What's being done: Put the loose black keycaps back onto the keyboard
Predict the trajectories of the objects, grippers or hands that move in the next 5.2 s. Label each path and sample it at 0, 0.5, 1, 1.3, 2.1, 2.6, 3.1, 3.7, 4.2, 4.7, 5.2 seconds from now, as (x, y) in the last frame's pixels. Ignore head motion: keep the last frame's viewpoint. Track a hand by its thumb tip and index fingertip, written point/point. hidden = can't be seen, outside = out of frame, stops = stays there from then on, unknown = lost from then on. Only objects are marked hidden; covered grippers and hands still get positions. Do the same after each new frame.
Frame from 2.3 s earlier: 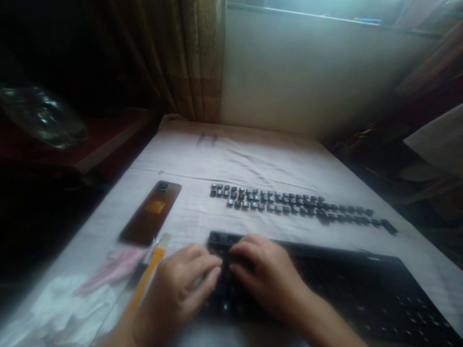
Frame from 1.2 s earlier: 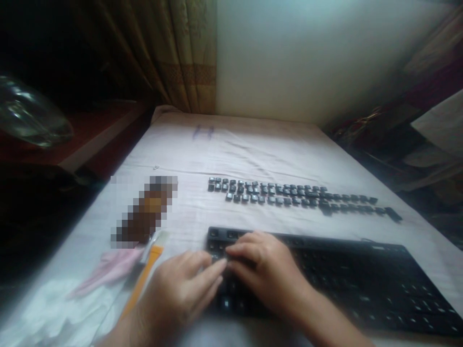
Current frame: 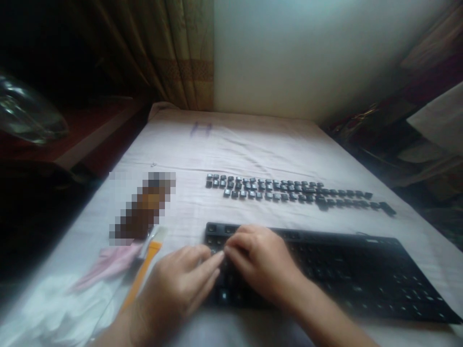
black keycap: (227, 193) (227, 193) (227, 193) (227, 193) (227, 193) (221, 192) (224, 192) (240, 223) (243, 250) (234, 259) (234, 256)
left hand: (212, 267)/(223, 254) (212, 269)/(222, 258) (214, 270)/(223, 258) (215, 271)/(222, 260) (210, 265)/(223, 260) (218, 195)/(223, 193) (225, 196)/(222, 187) (233, 228)/(235, 222) (237, 254)/(241, 245) (221, 279)/(232, 269) (228, 281)/(236, 263)
right hand: (228, 246)/(227, 254) (229, 245)/(227, 252) (231, 244)/(231, 251) (231, 248)/(231, 255) (277, 238)/(275, 248) (329, 232)/(314, 239) (343, 236)/(326, 244) (264, 232)/(251, 224) (251, 255)/(242, 249) (243, 258)/(236, 254) (242, 258)/(235, 255)

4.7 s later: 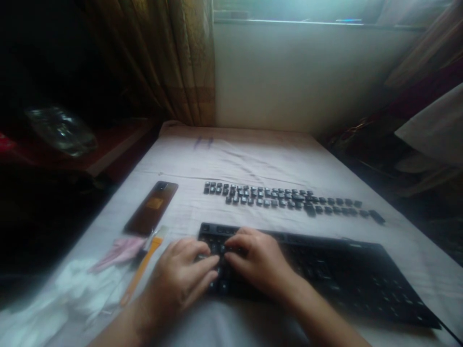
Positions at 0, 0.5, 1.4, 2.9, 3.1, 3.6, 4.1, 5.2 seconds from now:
left hand: (209, 267)/(219, 261) (214, 269)/(222, 255) (217, 271)/(223, 256) (213, 270)/(221, 254) (213, 270)/(221, 254) (208, 266)/(218, 255) (212, 271)/(222, 259) (212, 268)/(221, 254)
right hand: (231, 254)/(225, 251) (230, 254)/(224, 252) (231, 255)/(224, 252) (228, 242)/(228, 251) stops

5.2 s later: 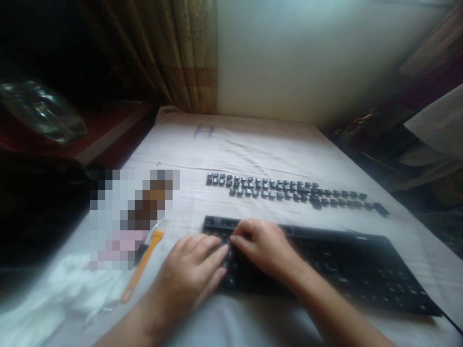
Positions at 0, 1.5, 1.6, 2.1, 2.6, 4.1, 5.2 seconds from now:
black keycap: (233, 192) (233, 192) (233, 192) (232, 190) (233, 191) (238, 249) (238, 243)
left hand: (219, 263)/(228, 248) (216, 229)/(220, 232) (218, 212)/(221, 213) (233, 194)/(231, 184) (235, 196)/(232, 187) (228, 265)/(235, 257) (236, 272)/(237, 251)
right hand: (234, 238)/(233, 242) (295, 208)/(292, 216) (300, 207)/(295, 215) (316, 204)/(305, 214) (298, 211)/(290, 221) (246, 248)/(237, 241) (241, 241)/(236, 244)

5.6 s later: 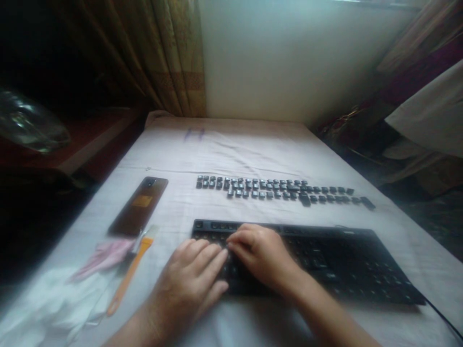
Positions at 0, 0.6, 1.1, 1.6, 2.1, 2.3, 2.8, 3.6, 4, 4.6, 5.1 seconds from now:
black keycap: (230, 194) (230, 194) (230, 194) (230, 194) (230, 194) (230, 194) (231, 192) (244, 216) (241, 229) (237, 249) (237, 247)
left hand: (223, 276)/(226, 255) (222, 273)/(226, 253) (221, 272)/(227, 254) (220, 274)/(226, 254) (216, 262)/(226, 252) (215, 224)/(220, 223) (230, 196)/(229, 184) (235, 220)/(239, 216) (237, 230)/(238, 227) (226, 272)/(236, 256) (227, 272)/(237, 253)
right hand: (231, 243)/(226, 248) (232, 240)/(231, 245) (232, 243)/(231, 248) (248, 229)/(248, 237) (308, 198)/(301, 207) (342, 185)/(327, 196) (370, 185)/(349, 196) (262, 223)/(248, 214) (245, 232)/(235, 227) (243, 251)/(235, 246) (240, 251)/(233, 246)

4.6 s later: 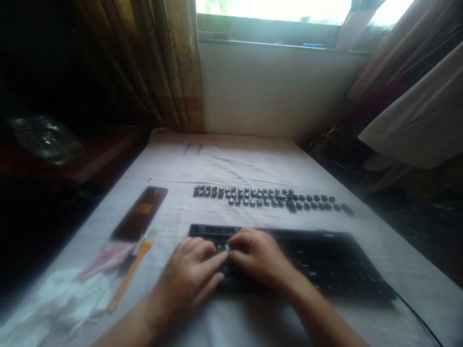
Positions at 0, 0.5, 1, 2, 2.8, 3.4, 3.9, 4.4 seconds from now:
left hand: (217, 269)/(227, 255) (219, 270)/(228, 253) (219, 269)/(228, 254) (220, 268)/(228, 254) (212, 243)/(219, 239) (230, 204)/(229, 194) (233, 205)/(232, 195) (237, 211)/(235, 204)
right hand: (233, 252)/(227, 248) (232, 252)/(225, 248) (232, 249)/(225, 248) (233, 244)/(229, 248) (269, 226)/(263, 227) (270, 229)/(263, 228) (270, 229)/(264, 228) (270, 227)/(261, 220)

